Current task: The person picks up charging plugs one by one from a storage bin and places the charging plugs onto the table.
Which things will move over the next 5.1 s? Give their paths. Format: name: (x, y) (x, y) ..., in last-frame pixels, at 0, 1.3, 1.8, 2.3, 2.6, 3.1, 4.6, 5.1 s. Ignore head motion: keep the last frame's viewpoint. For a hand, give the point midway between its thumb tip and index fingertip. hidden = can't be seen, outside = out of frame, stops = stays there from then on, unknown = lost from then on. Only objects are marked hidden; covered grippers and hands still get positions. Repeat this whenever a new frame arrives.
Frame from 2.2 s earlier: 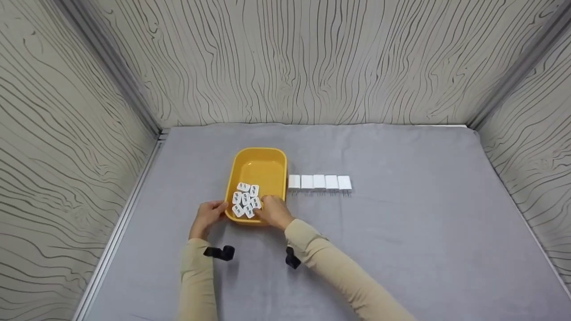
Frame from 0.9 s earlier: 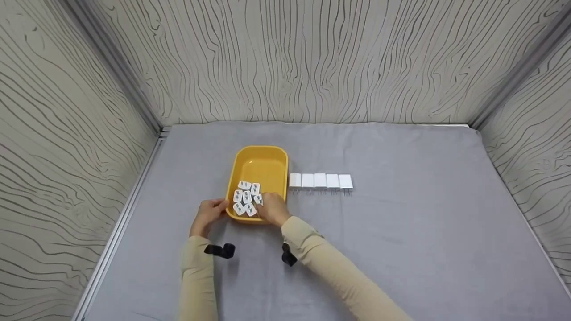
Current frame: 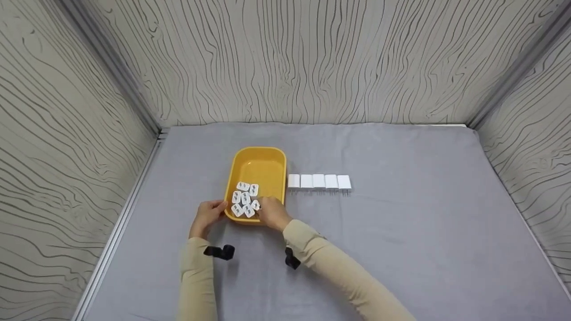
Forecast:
white charging plug: (256, 205) (264, 206) (271, 201) (280, 194) (290, 193) (299, 192) (335, 180) (347, 176)
right hand: (264, 216) (271, 215) (279, 210) (290, 203) (298, 201) (307, 200) (343, 188) (355, 184)

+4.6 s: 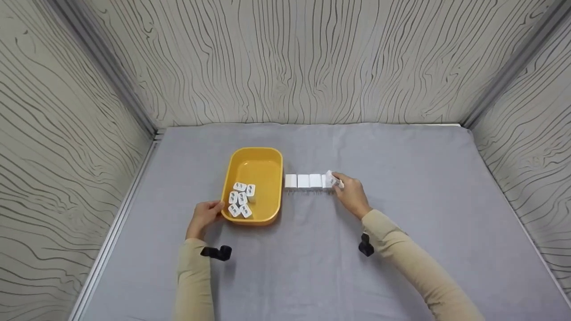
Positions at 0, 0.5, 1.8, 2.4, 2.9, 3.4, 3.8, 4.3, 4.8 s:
white charging plug: (332, 179) (344, 175) (352, 180) stops
right hand: (340, 187) (351, 184) (360, 190) (361, 191) (360, 194) (359, 195) (351, 195) (341, 197) (327, 203)

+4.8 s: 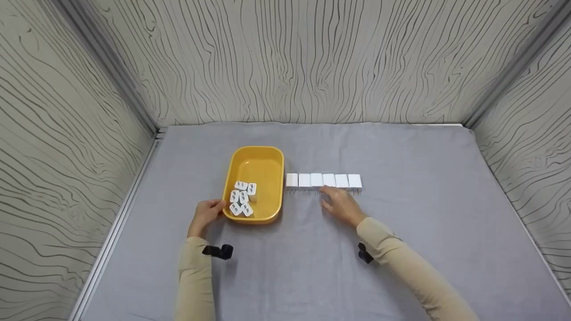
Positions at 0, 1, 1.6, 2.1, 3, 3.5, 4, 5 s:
right hand: (328, 203) (302, 214) (289, 217) (276, 222) (264, 218) (258, 215) (255, 213) (252, 218)

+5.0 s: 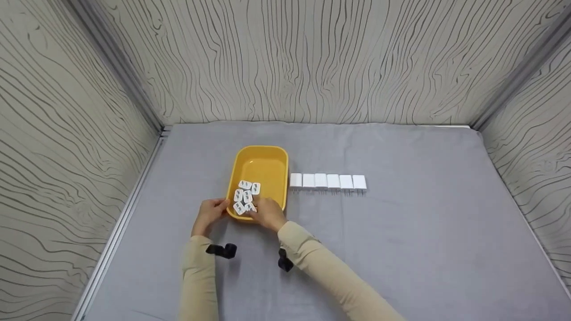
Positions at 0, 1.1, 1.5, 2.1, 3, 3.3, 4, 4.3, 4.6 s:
white charging plug: (251, 208) (251, 210) (252, 209) (255, 205) (258, 208) (259, 208) (267, 207) (272, 199) (277, 196)
right hand: (255, 217) (259, 220) (259, 218) (261, 213) (262, 213) (264, 214) (274, 215) (280, 209) (286, 206)

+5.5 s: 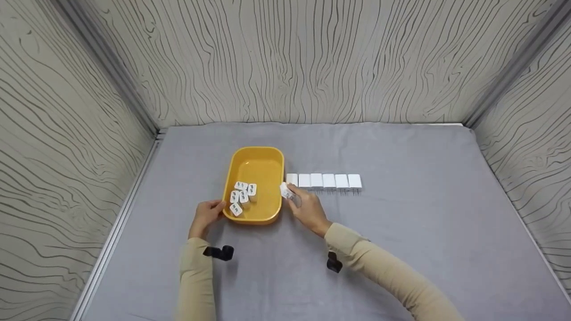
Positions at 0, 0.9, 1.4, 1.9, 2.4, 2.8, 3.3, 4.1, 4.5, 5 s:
right hand: (295, 200) (298, 208) (298, 208) (298, 209) (297, 212) (296, 213) (291, 214) (287, 213) (281, 217) (271, 220)

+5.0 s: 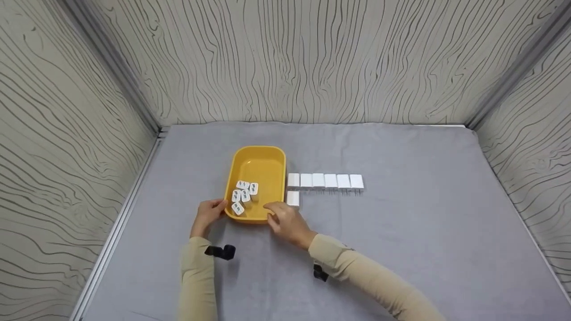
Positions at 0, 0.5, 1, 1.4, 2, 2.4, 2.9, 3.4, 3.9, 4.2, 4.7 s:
right hand: (273, 219) (269, 221) (261, 220) (254, 217) (250, 217) (247, 218) (245, 219) (245, 219) (247, 221) (253, 223) (259, 221)

